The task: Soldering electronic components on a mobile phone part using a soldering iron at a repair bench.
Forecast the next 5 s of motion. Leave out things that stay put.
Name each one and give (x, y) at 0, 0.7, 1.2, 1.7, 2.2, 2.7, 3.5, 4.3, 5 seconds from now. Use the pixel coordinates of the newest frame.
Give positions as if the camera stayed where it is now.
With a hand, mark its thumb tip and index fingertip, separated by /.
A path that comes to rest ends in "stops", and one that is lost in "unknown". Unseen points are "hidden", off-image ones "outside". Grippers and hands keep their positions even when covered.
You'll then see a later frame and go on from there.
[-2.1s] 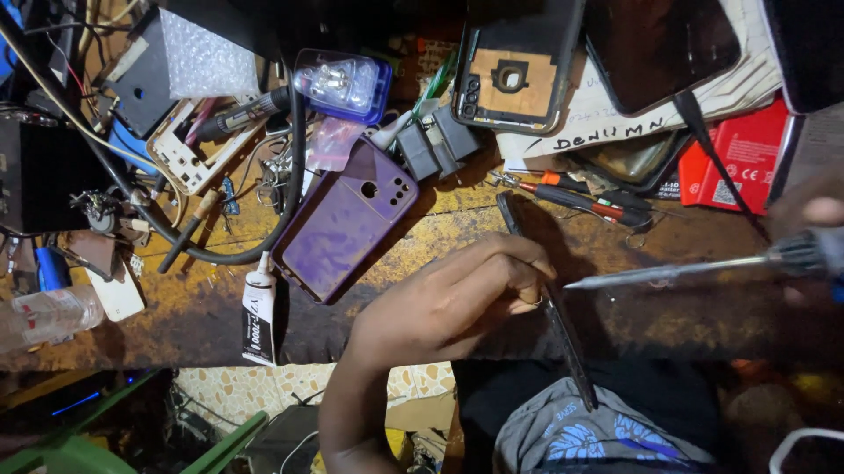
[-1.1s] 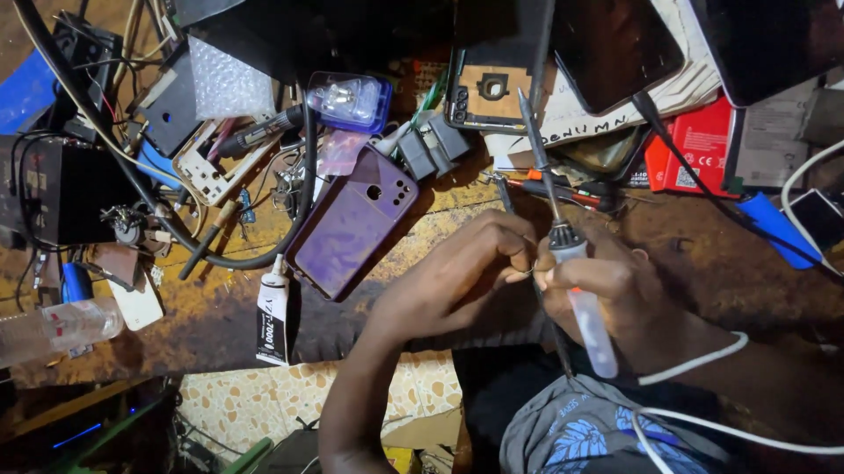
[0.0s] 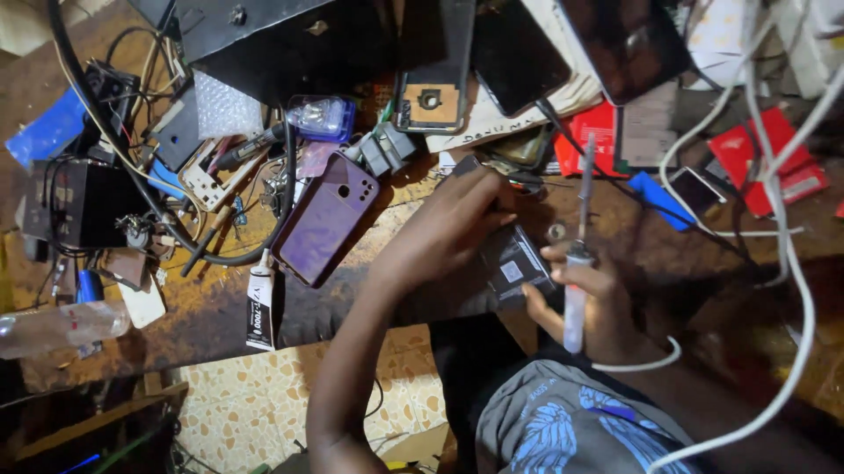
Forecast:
soldering iron with translucent handle: (579, 257) (574, 260) (569, 267) (544, 278) (600, 301) (588, 369) (551, 395) (557, 362) (555, 367)
black phone screen assembly with red logo: (501, 240) (503, 241) (495, 226) (489, 220) (478, 226) (477, 238) stops
left hand: (514, 220)/(507, 209) (532, 241)/(525, 210) (503, 288)/(491, 276) (514, 308)/(514, 295) (503, 315)/(489, 295) (613, 447)/(592, 413) (560, 427)/(555, 393) (554, 385)/(563, 371) (561, 389)/(555, 367)
right hand: (523, 285)/(559, 273) (530, 285)/(554, 279) (532, 289)/(550, 281) (519, 301)/(528, 296) (573, 326)/(575, 311) (569, 364)/(580, 374) (560, 266)/(561, 246) (582, 285)/(581, 281) (581, 284)/(584, 278)

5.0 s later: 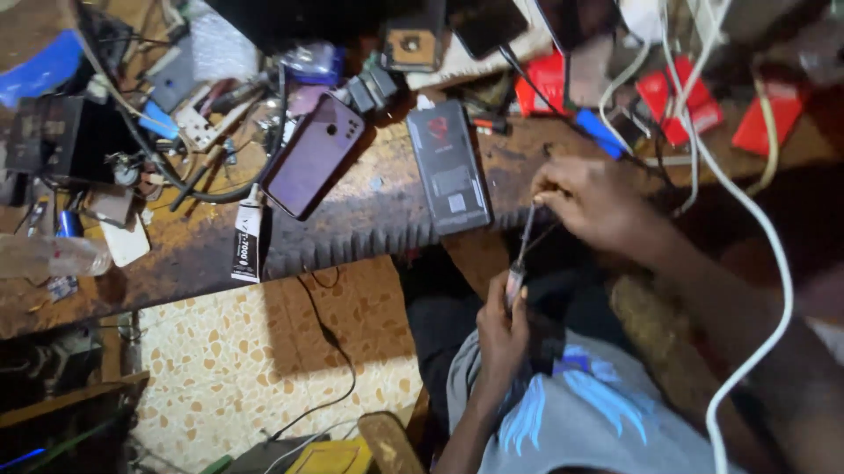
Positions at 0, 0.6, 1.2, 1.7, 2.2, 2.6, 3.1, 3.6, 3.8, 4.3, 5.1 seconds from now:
soldering iron with translucent handle: (516, 274) (515, 274) (518, 288) (458, 290) (530, 248) (553, 257) (648, 221) (645, 235) (645, 219) (585, 195) (600, 150)
left hand: (520, 292)/(515, 274) (513, 292)/(522, 295) (514, 305)/(530, 313) (482, 317)/(492, 305) (469, 312)/(472, 274) (203, 233)/(201, 235) (345, 189)/(348, 168) (482, 134)/(490, 113) (476, 126)/(485, 111) (444, 145)/(451, 142) (451, 172)/(465, 155)
right hand: (537, 193)/(540, 188) (541, 184)/(541, 177) (544, 179)/(544, 173) (588, 364)/(575, 359) (586, 278)/(563, 242) (584, 289)/(582, 252) (669, 259)/(674, 223) (674, 269)/(670, 237) (679, 256)/(675, 222) (597, 233)/(585, 202) (613, 152)/(624, 139)

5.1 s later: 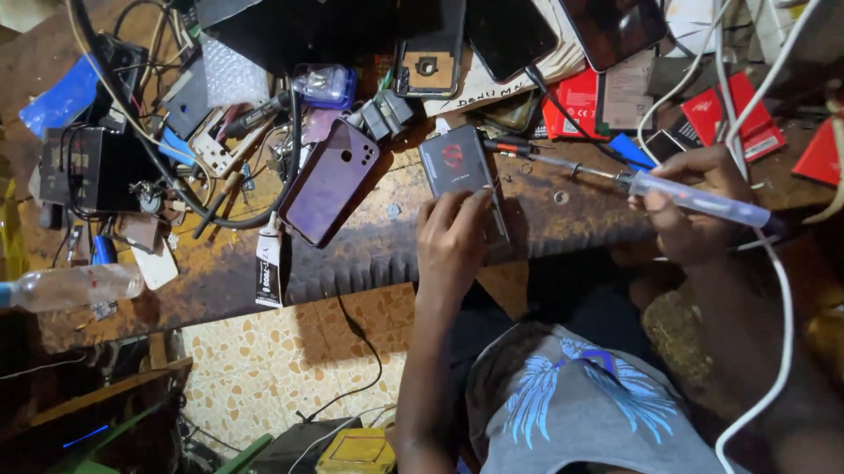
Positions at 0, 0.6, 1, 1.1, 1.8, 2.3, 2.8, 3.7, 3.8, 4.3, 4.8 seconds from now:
soldering iron with translucent handle: (636, 183) (604, 178) (591, 177) stops
left hand: (470, 209)/(485, 194) (483, 194)/(492, 180) (491, 190)/(493, 179) stops
right hand: (650, 188)/(664, 170) (619, 181)/(624, 160) (602, 185)/(608, 162) stops

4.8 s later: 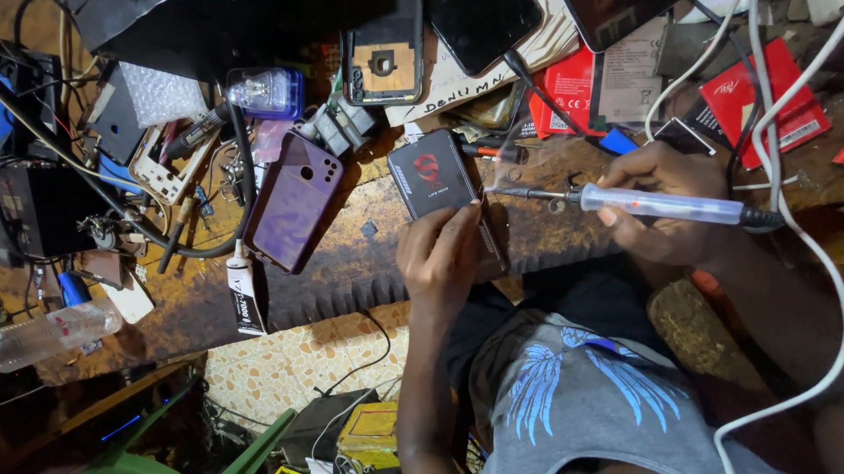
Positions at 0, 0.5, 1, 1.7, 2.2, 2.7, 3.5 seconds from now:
soldering iron with translucent handle: (591, 198) (597, 191) (591, 192) (675, 207) (694, 228) (667, 232) (549, 178)
thin piece of solder wire: (481, 196) hidden hidden (330, 271) stops
left hand: (473, 213)/(472, 209) (375, 235)/(373, 233) (351, 229)/(344, 226) (442, 233)/(425, 222) (508, 211)/(507, 179) (494, 207)/(491, 177) (509, 265)/(445, 232)
right hand: (604, 209)/(606, 179) (614, 203)/(617, 171) (606, 200)/(613, 169) (700, 256)/(690, 215) (709, 277)/(687, 247) (674, 278)/(658, 253) (523, 242)/(524, 234)

